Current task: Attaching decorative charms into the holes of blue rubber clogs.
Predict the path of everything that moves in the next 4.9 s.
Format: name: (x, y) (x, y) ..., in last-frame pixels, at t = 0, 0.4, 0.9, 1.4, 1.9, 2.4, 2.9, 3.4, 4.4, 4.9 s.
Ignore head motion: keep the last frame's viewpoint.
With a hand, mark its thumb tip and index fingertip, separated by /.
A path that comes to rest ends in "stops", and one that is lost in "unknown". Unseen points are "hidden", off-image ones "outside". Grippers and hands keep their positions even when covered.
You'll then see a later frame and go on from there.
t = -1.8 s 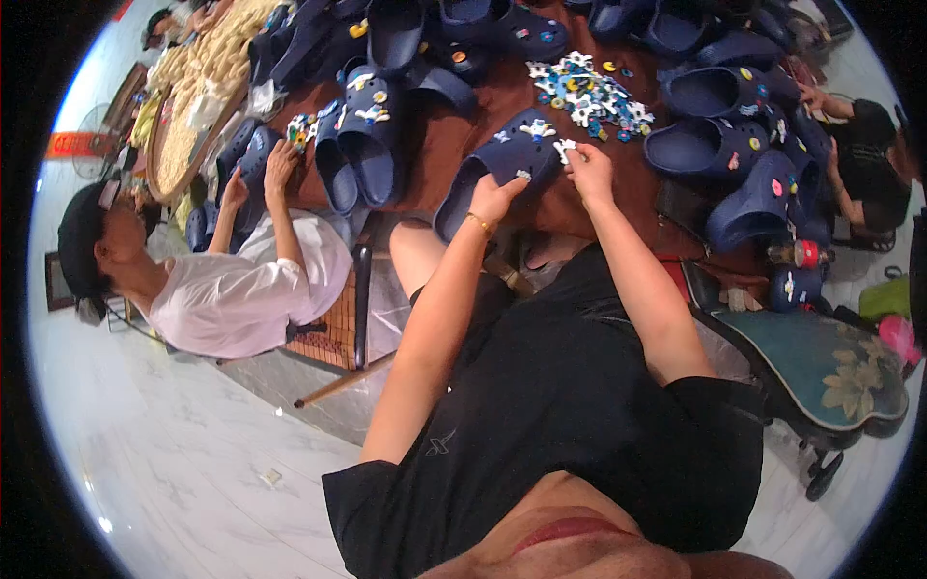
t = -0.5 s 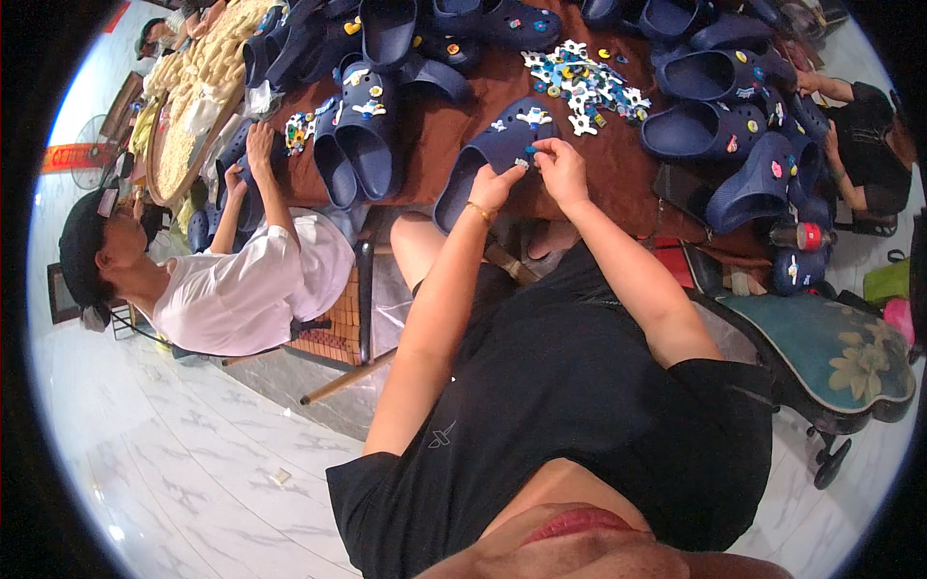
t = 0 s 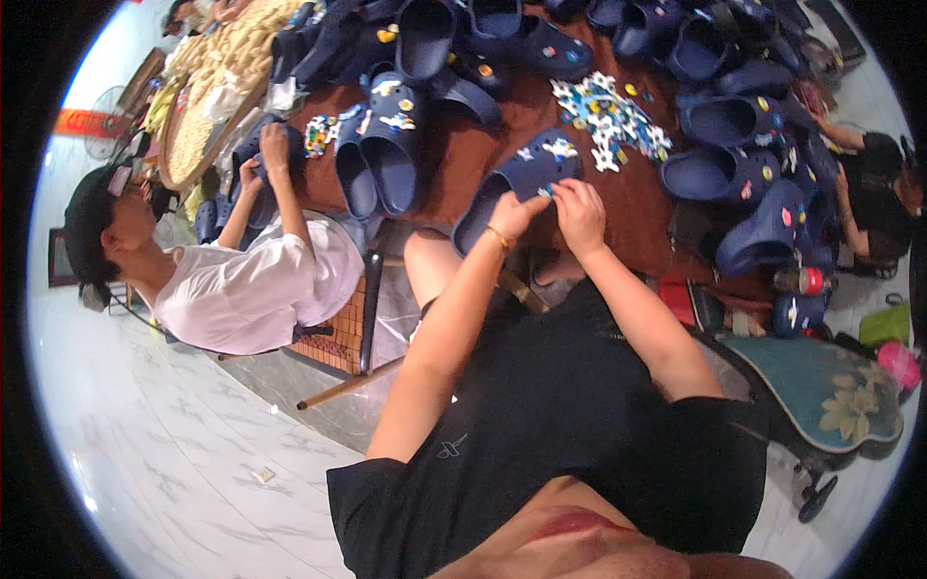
navy clog with charms: (517, 185) (518, 185) (522, 180) (509, 194) (496, 189) (521, 174) (521, 179) (522, 179) (530, 176) (519, 180)
left hand: (546, 202)/(547, 194) (548, 199)/(549, 192) (552, 198)/(550, 191) (553, 195)/(551, 194) (584, 187)/(579, 181) (552, 189)/(547, 186) (554, 191)/(550, 185) (553, 196)/(546, 190) stops
right hand: (558, 198)/(556, 187) (561, 202)/(554, 184) (562, 182)/(568, 177) (530, 149)/(517, 112) (458, 272)/(445, 267) (562, 205)/(567, 206) (569, 202)/(574, 204) (569, 204)/(573, 205) (589, 136)/(582, 115) (545, 195)/(550, 198)

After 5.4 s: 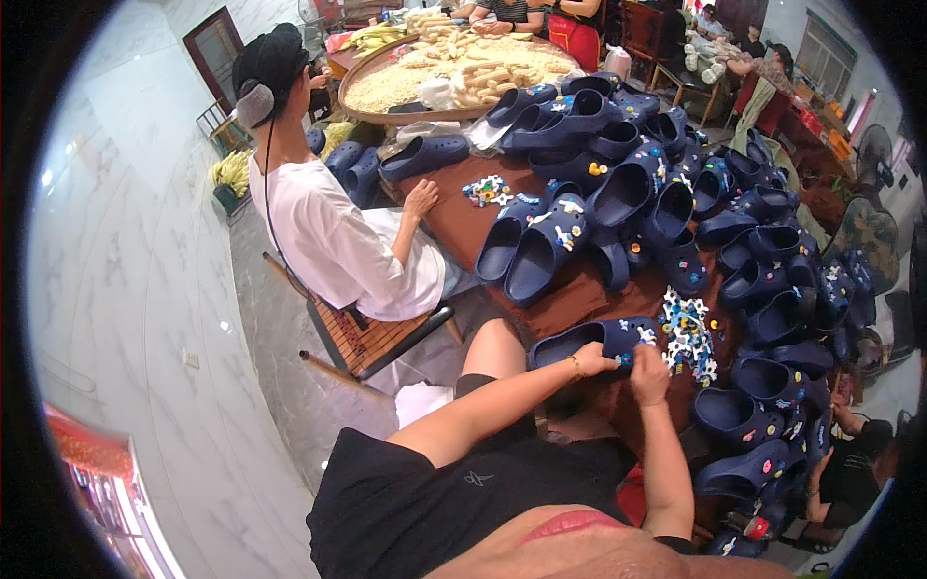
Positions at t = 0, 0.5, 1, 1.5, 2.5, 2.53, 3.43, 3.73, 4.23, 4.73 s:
navy clog with charms: (594, 345) (591, 348) (593, 344) (618, 120) (609, 153) stops
left hand: (619, 367)/(617, 362) (616, 369)/(614, 362) (614, 365)/(613, 356) (639, 126)/(614, 123) outside outside (530, 201)/(656, 159) (451, 97)/(442, 66) (546, 408)/(565, 393) (544, 423)/(556, 410)
right hand: (643, 353)/(644, 348) (667, 287)/(692, 249) (752, 284)/(789, 259) (632, 409)/(644, 395) (633, 411)/(642, 400) (633, 411)/(642, 400) (626, 409)/(637, 398) (623, 409)/(634, 399) (730, 377)/(752, 373) (742, 383)/(751, 375)

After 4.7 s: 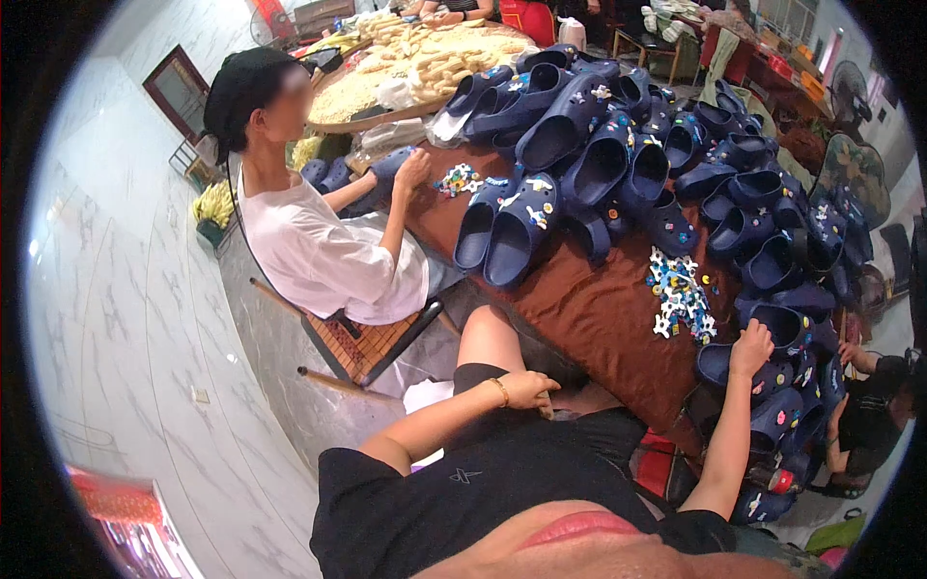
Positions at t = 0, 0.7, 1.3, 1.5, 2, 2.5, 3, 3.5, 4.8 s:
navy clog with lettering charm: (782, 327) (609, 309) (594, 300) (595, 310) (599, 321) (595, 322) (597, 319) (592, 323) (580, 329)
small round charm: hidden hidden hidden hidden hidden hidden (682, 312) (630, 295) hidden
left hand: (549, 401)/(559, 387) (579, 334)/(582, 296) (560, 321)/(572, 314) (588, 325)/(596, 317) (588, 344)/(590, 340) (589, 347)/(588, 342) (580, 342)/(579, 338) stops
right hand: (745, 335)/(752, 326) (575, 379)/(570, 372) (654, 313)/(668, 307) (658, 319)/(673, 311) (669, 314)/(682, 307) (682, 316)/(683, 316) (678, 322)/(684, 315) (632, 294)/(636, 285) (618, 308)/(620, 304)

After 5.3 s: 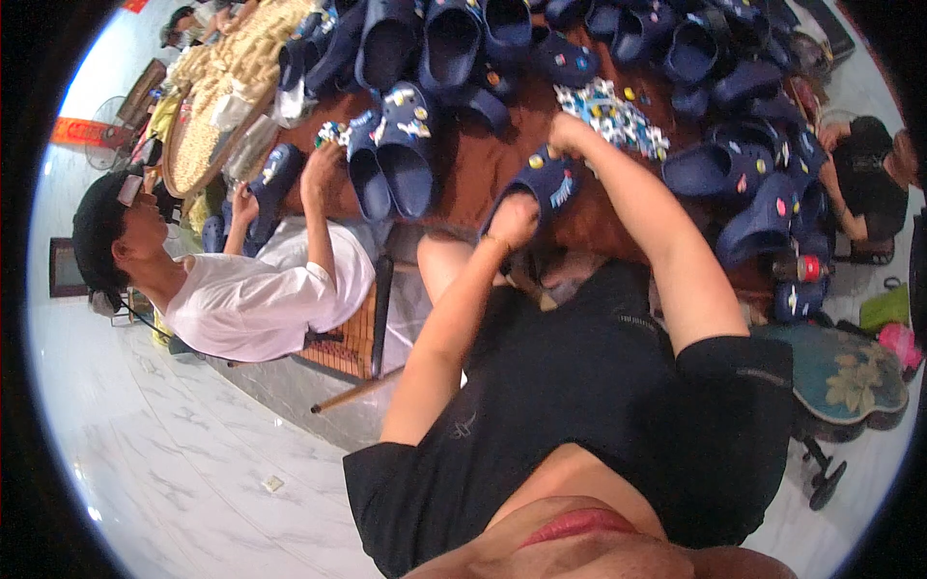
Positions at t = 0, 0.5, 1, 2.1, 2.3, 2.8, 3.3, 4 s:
navy clog with lettering charm: (535, 191) (542, 195) (535, 197) (298, 108) stops
navy clog with charms: (717, 169) (717, 169) (717, 169) (717, 169) (717, 169) (717, 169) (710, 170) (534, 205)
left hand: (532, 220)/(531, 216) (541, 222)/(539, 220) (543, 242)/(538, 226) (519, 188)/(516, 167) (537, 210)/(538, 191) (529, 235)/(528, 211) (542, 229)/(544, 208) (532, 231)/(527, 221)
right hand: (556, 161)/(560, 151) (553, 159)/(568, 154) (582, 169)/(585, 169) (599, 212)/(602, 211) (604, 212)/(608, 208) (632, 173)/(640, 161) (724, 163)/(728, 147) (603, 174)/(601, 159)

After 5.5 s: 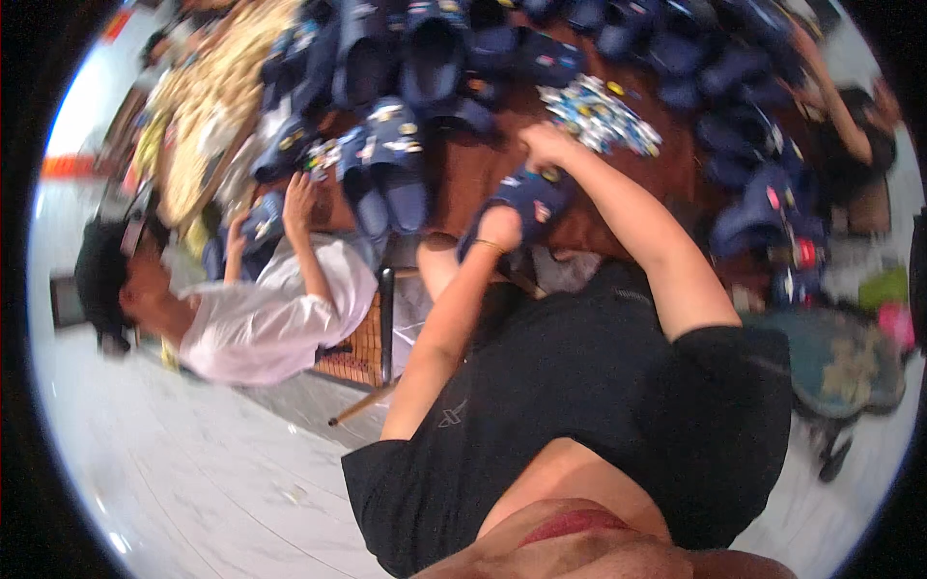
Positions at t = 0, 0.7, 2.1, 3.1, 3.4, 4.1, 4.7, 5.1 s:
navy clog with charms: (519, 210) (519, 200) (521, 201) (519, 207) (522, 200) (520, 201) (525, 205) (413, 126)
small blue charm: hidden (651, 153) (558, 200) (554, 191) (556, 185) (553, 184) hidden hidden
left hand: (513, 229)/(510, 231) (508, 224)/(505, 224) (513, 225)/(511, 225) (518, 228)/(515, 230) (515, 222)/(514, 222) (516, 218)/(514, 218) (544, 255)/(531, 240) (453, 162)/(437, 174)
right hand: (537, 168)/(529, 150) (648, 163)/(656, 155) (563, 208)/(561, 201) (558, 190)/(570, 180) (566, 190)/(588, 185) (559, 189)/(575, 190) (586, 195)/(593, 210) (587, 189)/(591, 204)

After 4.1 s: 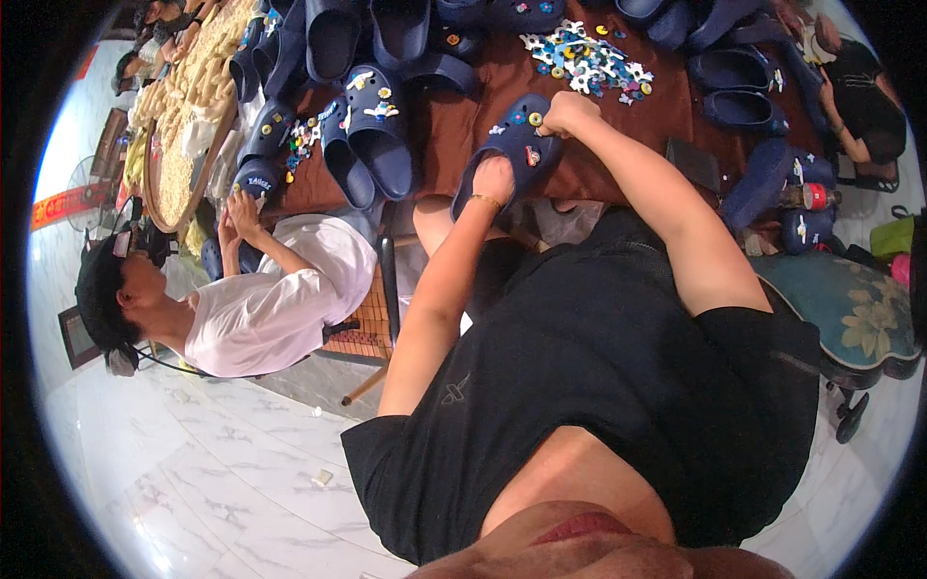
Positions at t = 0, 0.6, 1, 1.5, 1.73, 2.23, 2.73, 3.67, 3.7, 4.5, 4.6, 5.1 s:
navy clog with charms: (510, 153) (514, 156) (383, 92) (269, 114) (329, 101) (323, 117) stops
navy clog with charms: (756, 184) (756, 184) (756, 184) (756, 184) (756, 184) (756, 184) (769, 179) (747, 15) (749, 15) (715, 55) (661, 80) (522, 157)
left hand: (507, 171)/(505, 172) (540, 205)/(524, 191) (428, 119)/(413, 135) (313, 101)/(306, 106) (346, 87)/(326, 83) (495, 194)/(488, 167) (496, 195)/(491, 170) (502, 212)/(492, 174) (505, 211)/(495, 171) (519, 192)/(498, 160) (542, 180)/(516, 144) (491, 176)/(480, 155)
right hand: (547, 135)/(564, 134) (576, 138)/(586, 153) (576, 132)/(584, 147) (554, 132)/(564, 147) (613, 119)/(614, 124) (752, 128)/(764, 128) (758, 179)/(785, 183) (702, 43)/(718, 51) (697, 40)/(714, 49) (686, 114)/(678, 108) (642, 155)/(636, 147) (578, 129)/(588, 107)

